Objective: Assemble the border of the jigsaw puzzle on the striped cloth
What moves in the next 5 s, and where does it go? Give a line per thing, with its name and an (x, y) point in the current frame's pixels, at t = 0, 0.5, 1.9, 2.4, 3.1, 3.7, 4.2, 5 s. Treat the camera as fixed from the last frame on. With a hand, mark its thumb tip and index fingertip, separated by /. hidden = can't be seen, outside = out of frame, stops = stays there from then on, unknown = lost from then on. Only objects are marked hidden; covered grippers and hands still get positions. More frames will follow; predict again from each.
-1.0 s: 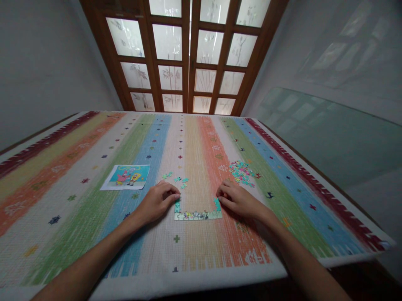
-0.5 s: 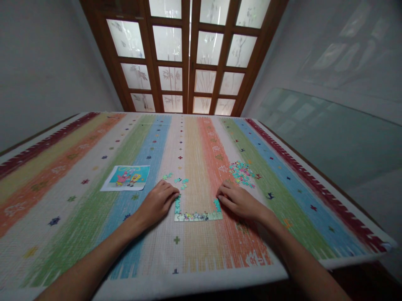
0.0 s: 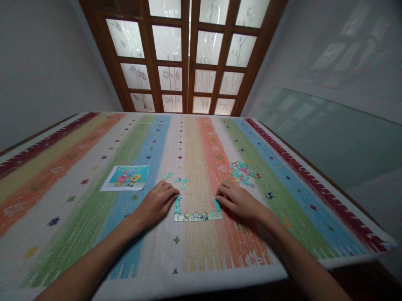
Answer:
turquoise puzzle edge piece: (185, 181) (185, 181) (185, 181) (185, 181) (185, 181) (186, 181) (187, 182) (203, 201)
left hand: (177, 195)/(180, 197) (178, 196)/(180, 197) (179, 197)/(177, 200) (179, 198)/(177, 200) (186, 195)/(187, 187) (189, 194)/(188, 189) (190, 194)/(191, 185) (199, 221)/(203, 205)
right hand: (218, 197)/(219, 201) (218, 197)/(219, 202) (218, 200)/(219, 202) (218, 202)/(221, 204) (223, 199)/(220, 202) (221, 199)/(218, 202) (221, 199)/(218, 203) (211, 203)/(209, 203)

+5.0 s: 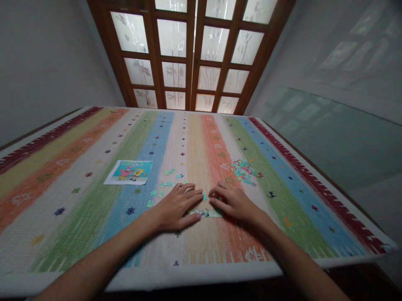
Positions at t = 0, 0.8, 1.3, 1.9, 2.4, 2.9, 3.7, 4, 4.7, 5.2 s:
turquoise puzzle edge piece: (205, 197) (206, 197) (208, 197) (217, 191) stops
left hand: (200, 216)/(205, 201) (182, 208)/(182, 198) (182, 205)/(180, 200) (182, 206)/(181, 199) (183, 206)/(182, 198) (183, 206)/(181, 198) (175, 190)/(172, 192) (166, 181)/(164, 183) (167, 181)/(168, 179) (169, 185)/(168, 186)
right hand: (212, 200)/(210, 200) (208, 199)/(207, 198) (212, 198)/(215, 198) (219, 192)/(216, 192) (219, 192)/(216, 193) (219, 194)/(218, 194) (226, 192)/(220, 189) (222, 193)/(220, 195) (221, 191)/(220, 195) (222, 187)/(221, 191)

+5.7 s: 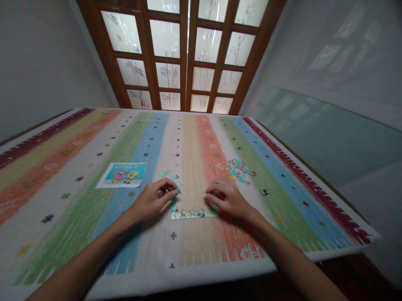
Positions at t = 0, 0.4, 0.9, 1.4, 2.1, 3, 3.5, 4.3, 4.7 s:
turquoise puzzle edge piece: (178, 191) (192, 207) (207, 190) (211, 188) (212, 189) (212, 190) (211, 190) stops
left hand: (177, 192)/(176, 192) (191, 208)/(190, 203) (187, 210)/(188, 206) (188, 217)/(184, 221) (187, 218)/(183, 222) (187, 218)/(184, 223) (187, 219)/(182, 221) (174, 221)/(169, 203) (174, 223)/(169, 205)
right hand: (207, 195)/(207, 198) (195, 210)/(192, 206) (207, 192)/(206, 191) (213, 188)/(212, 189) (214, 188)/(212, 190) (214, 189)/(211, 191) (212, 201)/(208, 190) (219, 220)/(207, 191) (220, 222)/(207, 193)

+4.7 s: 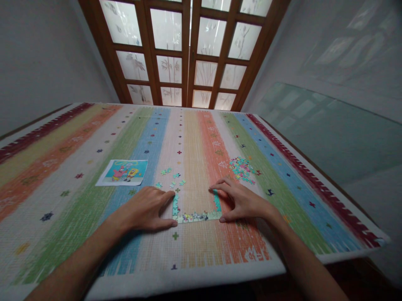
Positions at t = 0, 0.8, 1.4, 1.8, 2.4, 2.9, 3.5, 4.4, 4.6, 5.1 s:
left hand: (175, 223)/(171, 204) (144, 187)/(148, 184) (146, 192)/(151, 191) (160, 182)/(165, 178) (169, 186)/(174, 174) (146, 186)/(151, 190) (142, 193)/(147, 192) (158, 182)/(156, 183) (165, 183)/(165, 176) (170, 184)/(169, 181)

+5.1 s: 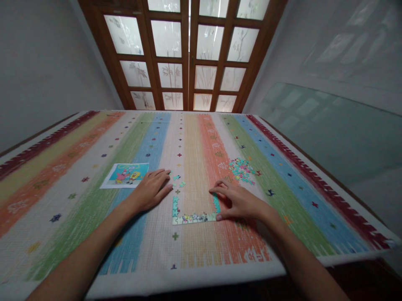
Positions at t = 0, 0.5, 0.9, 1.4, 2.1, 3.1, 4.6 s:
turquoise puzzle edge piece: (170, 173) (171, 174) (168, 177) (171, 185) (177, 190) stops
left hand: (170, 186)/(169, 183) (167, 180)/(173, 176) (167, 180)/(170, 179) (169, 186)/(169, 186) (176, 191)/(177, 192) (178, 194)/(177, 193) (174, 225)/(178, 189)

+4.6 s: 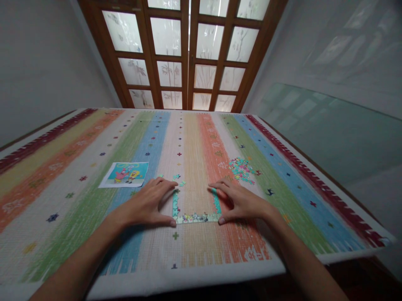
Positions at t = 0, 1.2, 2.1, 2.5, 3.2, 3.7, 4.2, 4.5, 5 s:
left hand: (174, 224)/(178, 189) (175, 224)/(182, 192) (175, 224)/(182, 192) (175, 224)/(182, 193) (180, 225)/(182, 193) (168, 186)/(167, 180) (158, 186)/(169, 184) (148, 178)/(159, 169) (142, 175)/(152, 167)
right hand: (220, 226)/(207, 188) (221, 226)/(206, 189) (220, 224)/(207, 189) (220, 224)/(207, 189) (218, 219)/(207, 189) (216, 193)/(210, 188) (217, 189)/(209, 185) stops

